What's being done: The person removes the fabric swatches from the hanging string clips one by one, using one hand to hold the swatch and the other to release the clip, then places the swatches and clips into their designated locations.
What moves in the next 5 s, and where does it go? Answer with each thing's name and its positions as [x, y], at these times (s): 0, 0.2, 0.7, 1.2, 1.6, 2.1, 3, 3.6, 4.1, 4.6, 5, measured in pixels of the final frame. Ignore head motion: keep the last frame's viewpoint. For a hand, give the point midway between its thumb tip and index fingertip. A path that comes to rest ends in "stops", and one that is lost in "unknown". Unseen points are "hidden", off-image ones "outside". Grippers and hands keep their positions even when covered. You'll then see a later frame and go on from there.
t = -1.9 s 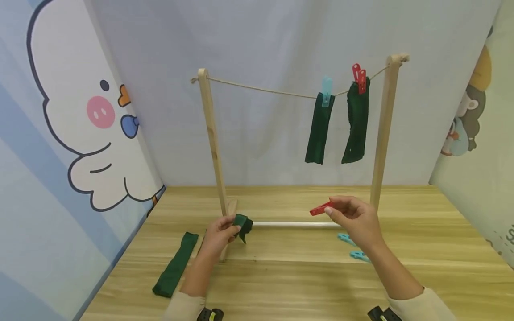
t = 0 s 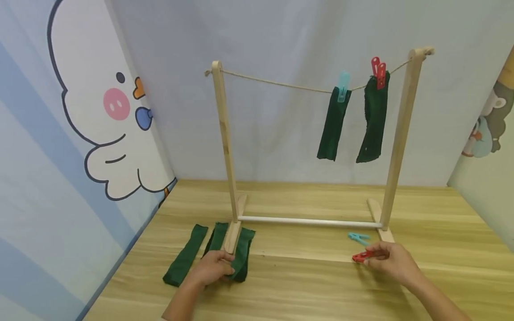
green fabric swatch: [243, 254] [239, 259] [234, 262] [228, 273] stops
left hand: [233, 260] [229, 266] [223, 268] [226, 264] [239, 247] [256, 224] [284, 189] [304, 170] [315, 155] [317, 151] [316, 155]
right hand: [356, 252] [359, 253] [359, 258] [358, 258] [361, 234] [369, 203] [365, 134] [359, 102] [346, 95] [336, 88] [337, 83]

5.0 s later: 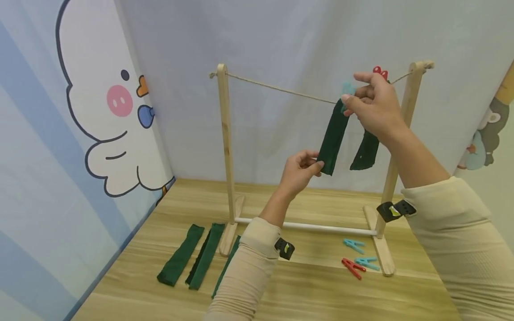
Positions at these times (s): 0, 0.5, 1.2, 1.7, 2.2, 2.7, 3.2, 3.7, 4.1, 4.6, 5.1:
green fabric swatch: [333, 138] [330, 140] [318, 176] [302, 194] [294, 210] [286, 226] [278, 232] [270, 238] [265, 238] [261, 253] [262, 264]
light blue clothespin: [347, 96] [353, 104] [369, 101] [364, 146] [360, 182] [357, 215] [348, 246] [343, 256] [343, 260] [342, 263] [344, 269]
left hand: [316, 160] [313, 162] [310, 173] [296, 187] [287, 202] [278, 217] [271, 224] [263, 228] [257, 229] [253, 246] [254, 261]
right hand: [339, 91] [345, 109] [365, 112] [361, 153] [357, 184] [353, 210] [344, 243] [341, 251] [341, 254] [339, 257] [340, 267]

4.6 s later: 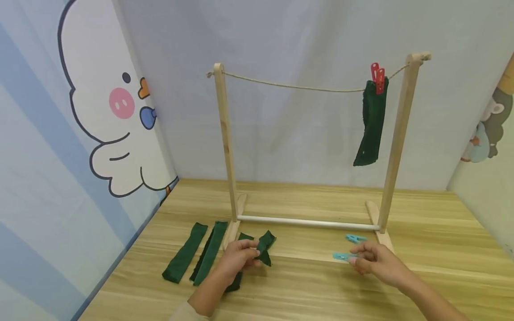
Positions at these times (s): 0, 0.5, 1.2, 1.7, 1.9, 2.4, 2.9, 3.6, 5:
green fabric swatch: [264, 248] [266, 259] [260, 266] [260, 269] stops
light blue clothespin: [345, 257] [347, 263] [354, 275] [364, 281] stops
left hand: [256, 242] [258, 257] [249, 276] [249, 282] [246, 281] [249, 270] [268, 254] [299, 222] [343, 169]
right hand: [342, 251] [343, 260] [351, 273] [361, 278] [362, 276] [364, 256] [366, 230] [383, 181] [380, 90]

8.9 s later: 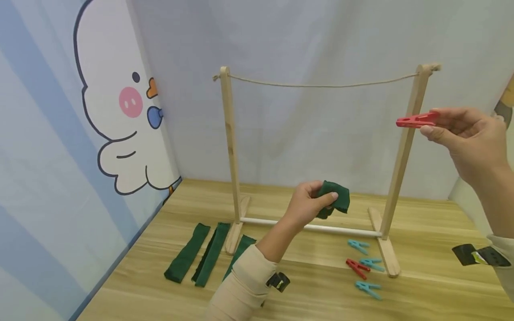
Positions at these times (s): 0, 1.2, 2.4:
wide green fabric swatch: [335, 198] [305, 230] [295, 248]
large red clothespin: [417, 120] [398, 237] [378, 276]
left hand: [329, 193] [302, 223] [292, 242]
right hand: [411, 126] [396, 232] [373, 271]

